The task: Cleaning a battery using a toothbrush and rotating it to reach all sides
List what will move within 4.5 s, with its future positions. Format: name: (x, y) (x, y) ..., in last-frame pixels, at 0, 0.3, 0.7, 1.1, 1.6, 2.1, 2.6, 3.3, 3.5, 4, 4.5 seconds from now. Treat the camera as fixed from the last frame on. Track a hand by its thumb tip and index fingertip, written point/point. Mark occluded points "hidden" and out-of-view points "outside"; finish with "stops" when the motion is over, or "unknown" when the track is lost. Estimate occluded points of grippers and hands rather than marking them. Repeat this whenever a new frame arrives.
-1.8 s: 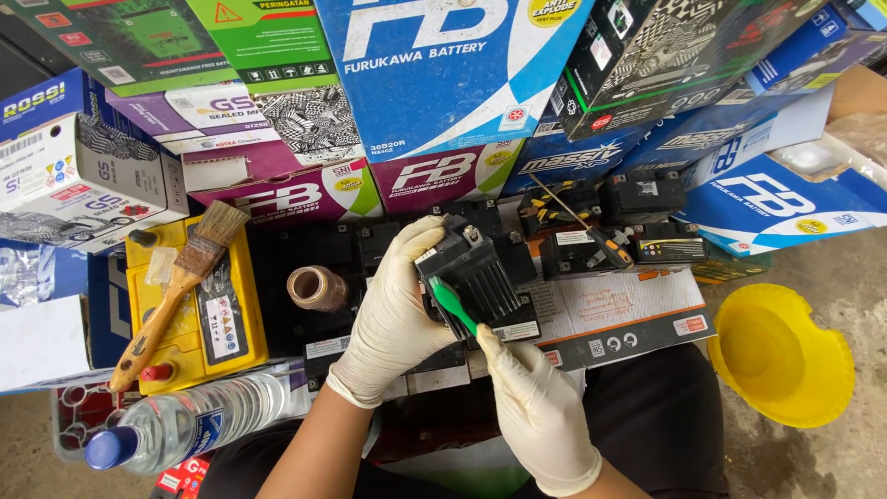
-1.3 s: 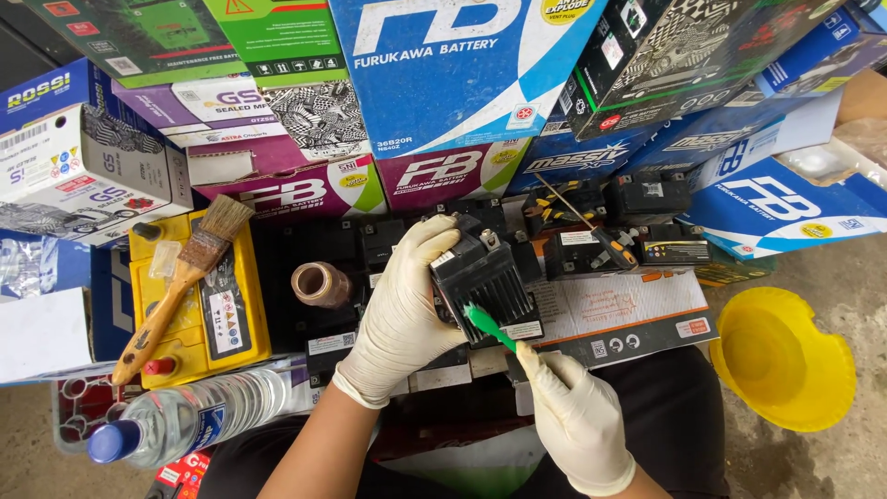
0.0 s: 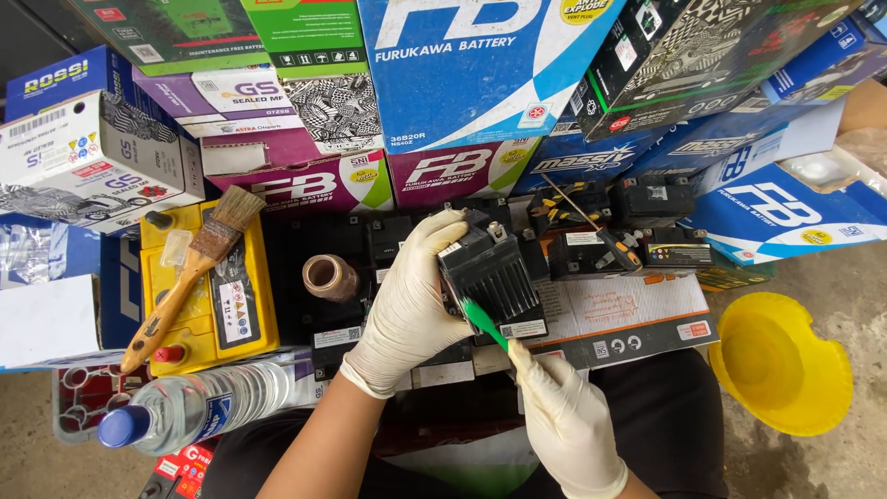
green toothbrush: (503, 342) (485, 315) (497, 337) (501, 355) (496, 318) (514, 320) (522, 347) (499, 286) (497, 306) (502, 310) (508, 345)
right hand: (523, 370)/(521, 344) (501, 347)/(499, 318) (523, 361)/(513, 336) (520, 374)/(518, 355) (511, 344)/(510, 320) (530, 342)/(530, 319) (537, 367)/(537, 344) (516, 318)/(514, 287) (507, 335)/(512, 305) (515, 343)/(522, 313) (521, 375)/(526, 346)

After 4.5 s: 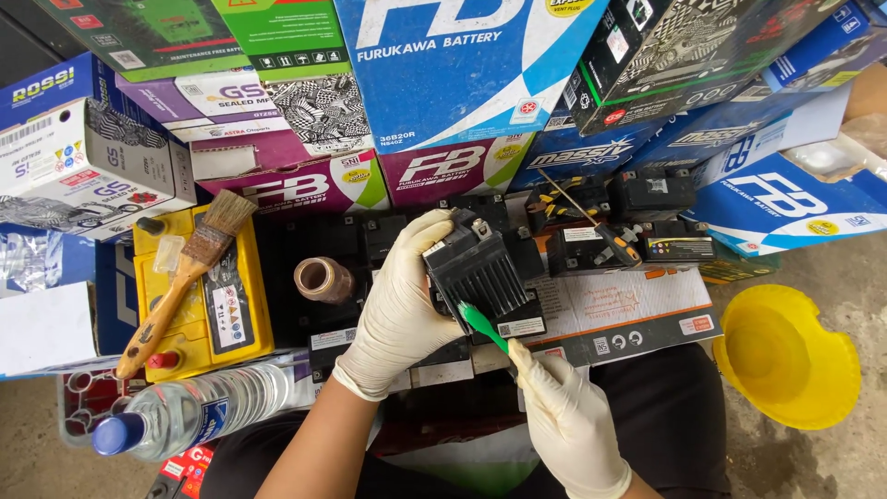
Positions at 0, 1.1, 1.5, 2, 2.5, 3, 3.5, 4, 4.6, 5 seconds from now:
green toothbrush: (503, 345) (489, 319) (504, 355) (483, 322) (484, 306) (501, 355) (481, 341) (475, 305) (484, 312) (503, 344)
right hand: (517, 375)/(521, 346) (512, 345)/(507, 319) (520, 374)/(520, 350) (498, 344)/(497, 322) (507, 336)/(500, 306) (515, 375)/(518, 350) (500, 366)/(501, 341) (495, 338)/(489, 306) (503, 339)/(501, 313) (520, 373)/(519, 344)

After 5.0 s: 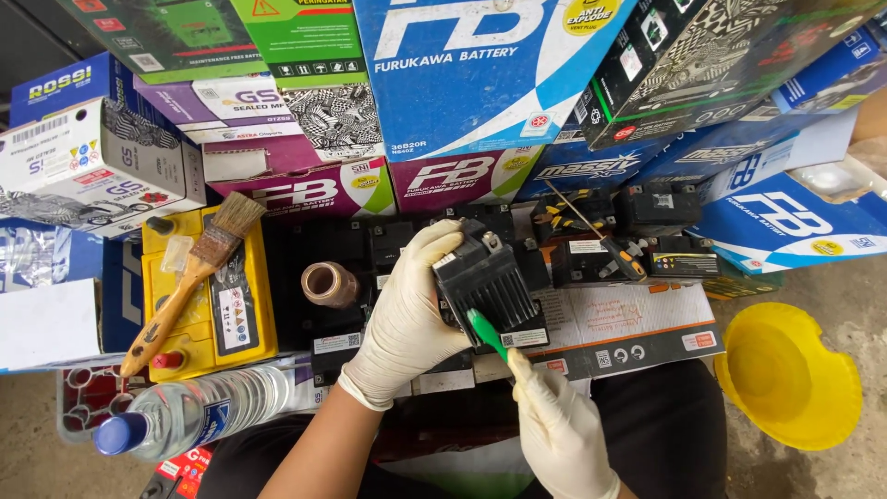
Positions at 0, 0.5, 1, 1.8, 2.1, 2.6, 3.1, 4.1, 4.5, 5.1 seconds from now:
green toothbrush: (504, 355) (503, 363) (494, 341) (515, 373) (503, 323) (516, 353) (528, 359) (530, 315) (539, 342) (540, 342)
right hand: (521, 385)/(521, 356) (517, 391)/(522, 366) (508, 377)/(510, 343) (533, 394)/(531, 368) (520, 353)/(524, 326) (536, 378)/(533, 351) (548, 384)/(544, 357) (536, 348)/(544, 316) (552, 373)/(554, 342) (549, 373)/(559, 342)

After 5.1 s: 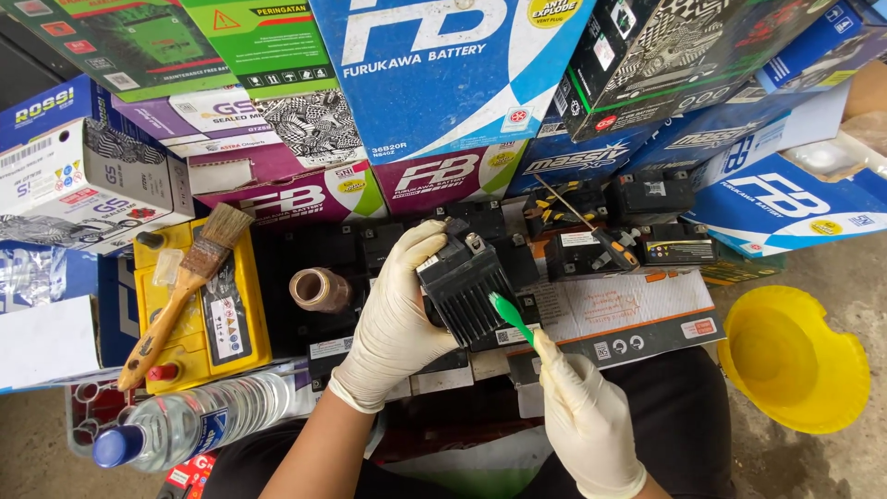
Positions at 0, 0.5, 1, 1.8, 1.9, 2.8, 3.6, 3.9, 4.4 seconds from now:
small black GS battery: (467, 283) (475, 287) (474, 286) (463, 282) (460, 282) (418, 317) (376, 299) (386, 304) (391, 313)
green toothbrush: (529, 337) (502, 322) (528, 299) (552, 297) (557, 293) (465, 295) (474, 363) (460, 308) (465, 305)
left hand: (490, 320)/(448, 240) (495, 321)/(454, 246) (492, 323)/(449, 244) (485, 319)/(440, 236) (485, 323)/(431, 231) (357, 305)/(404, 271) (306, 281)/(336, 256) (314, 281)/(372, 243) (326, 283)/(389, 250)
right hand: (541, 368)/(548, 337) (520, 356)/(522, 325) (549, 340)/(543, 306) (564, 337)/(566, 299) (570, 337)/(567, 294) (485, 344)/(477, 288) (494, 405)/(492, 355) (488, 351)/(473, 306) (488, 349)/(476, 299)

